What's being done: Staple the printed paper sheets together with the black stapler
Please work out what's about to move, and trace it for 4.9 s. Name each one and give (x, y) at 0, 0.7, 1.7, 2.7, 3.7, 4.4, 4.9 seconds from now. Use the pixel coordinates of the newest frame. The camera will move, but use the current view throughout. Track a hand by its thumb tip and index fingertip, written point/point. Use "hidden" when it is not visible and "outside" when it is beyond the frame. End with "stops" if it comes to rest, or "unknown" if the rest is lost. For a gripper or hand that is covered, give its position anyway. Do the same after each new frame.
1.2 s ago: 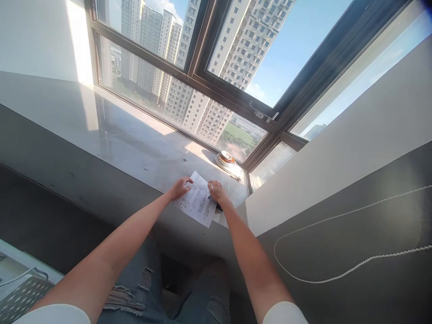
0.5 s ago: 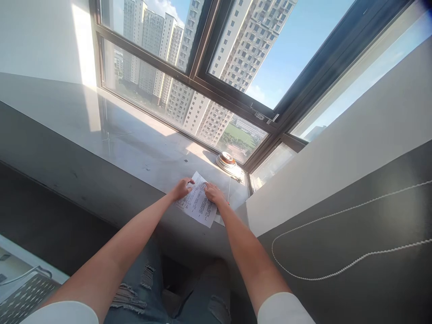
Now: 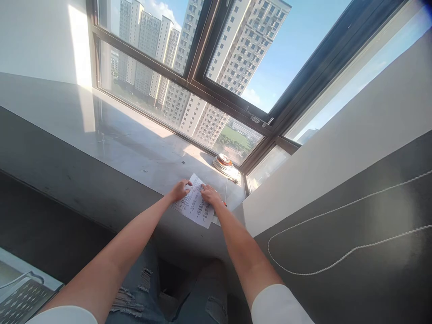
black stapler: (221, 202) (221, 202) (235, 201) (202, 191) stops
left hand: (188, 190)/(192, 186) (187, 189)/(191, 186) (188, 189)/(189, 187) (189, 192)/(193, 184) (188, 189)/(189, 180) (188, 178)/(191, 183) (189, 181)/(190, 185)
right hand: (203, 190)/(203, 184) (202, 189)/(202, 184) (231, 203)/(231, 199) (209, 190)/(202, 189) (201, 196)/(202, 189) (204, 198)/(197, 191) (206, 198)/(201, 188)

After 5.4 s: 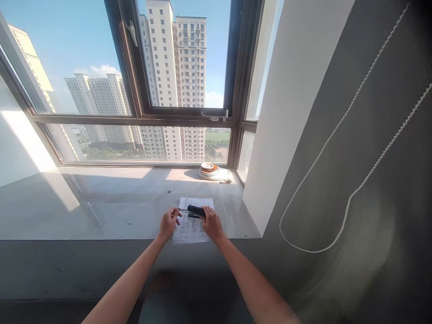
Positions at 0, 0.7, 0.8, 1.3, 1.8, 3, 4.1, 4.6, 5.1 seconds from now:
right hand: (202, 215)/(199, 207) (189, 226)/(187, 221) (189, 227)/(187, 222) (196, 216)/(195, 212) (222, 188)/(221, 189) (226, 205)/(226, 200) (214, 205)/(213, 200) (208, 218)/(206, 209) (208, 219)/(205, 210)

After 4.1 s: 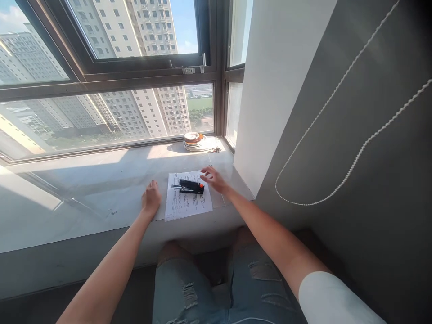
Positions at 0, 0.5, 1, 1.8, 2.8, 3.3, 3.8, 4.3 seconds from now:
left hand: (156, 186)/(159, 186) (171, 187)/(174, 185) (175, 189)/(178, 187) (179, 193)/(180, 191) (178, 192)/(180, 189) (179, 194)/(178, 193) stops
right hand: (203, 178)/(201, 173) (198, 192)/(195, 184) stops

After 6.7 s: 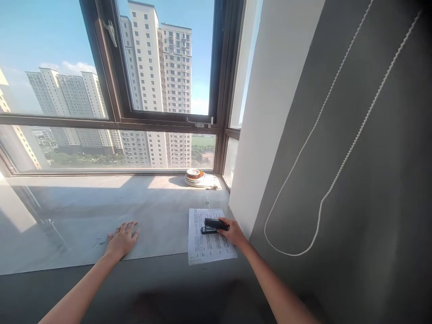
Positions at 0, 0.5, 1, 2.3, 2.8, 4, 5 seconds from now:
black stapler: (215, 226) (216, 225) (216, 225) (216, 225) (216, 225) (187, 221) (189, 216)
left hand: (138, 229)/(138, 223) (136, 231)/(137, 225) (137, 232)/(137, 227) (127, 229)/(132, 232) (131, 233)/(136, 230) (170, 229)/(170, 220) (159, 220)/(167, 215)
right hand: (218, 229)/(216, 219) (215, 205)/(212, 200) (207, 209)/(204, 203) (171, 215)/(170, 204) (193, 205)/(190, 204) (201, 214)/(196, 217) (196, 220)/(190, 214)

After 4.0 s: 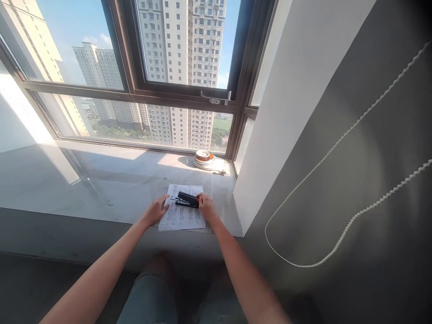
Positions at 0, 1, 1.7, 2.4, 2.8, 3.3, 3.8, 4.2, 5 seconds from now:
left hand: (168, 205)/(171, 196) (160, 194)/(168, 191) (165, 196)/(169, 195) (179, 204)/(181, 209) (181, 208)/(182, 212) (178, 203)/(179, 210) (178, 203)/(179, 211) (161, 189)/(166, 196) (163, 187)/(169, 184)
right hand: (200, 197)/(195, 198) (193, 201)/(189, 195) (189, 204)/(179, 197) (184, 201)/(185, 195) (180, 210)/(176, 208) (214, 185)/(214, 185) (216, 188)/(214, 185) (217, 198)/(216, 194) (216, 197)/(215, 194)

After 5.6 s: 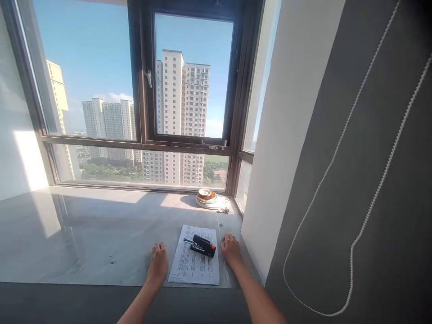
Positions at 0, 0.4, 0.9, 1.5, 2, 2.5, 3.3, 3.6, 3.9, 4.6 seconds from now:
black stapler: (203, 246) (203, 246) (203, 245) (200, 250) (199, 253) stops
left hand: (161, 251)/(167, 249) (161, 253)/(166, 252) (163, 250)/(167, 248) (173, 247)/(176, 248) (180, 250)/(185, 246) (183, 254)/(185, 252) (184, 254)/(183, 256) (180, 248)/(182, 250) (182, 253)/(183, 248) (184, 253)/(184, 254)
right hand: (226, 241)/(222, 238) (217, 241)/(213, 233) (208, 251)/(205, 239) (206, 254)/(203, 244) stops

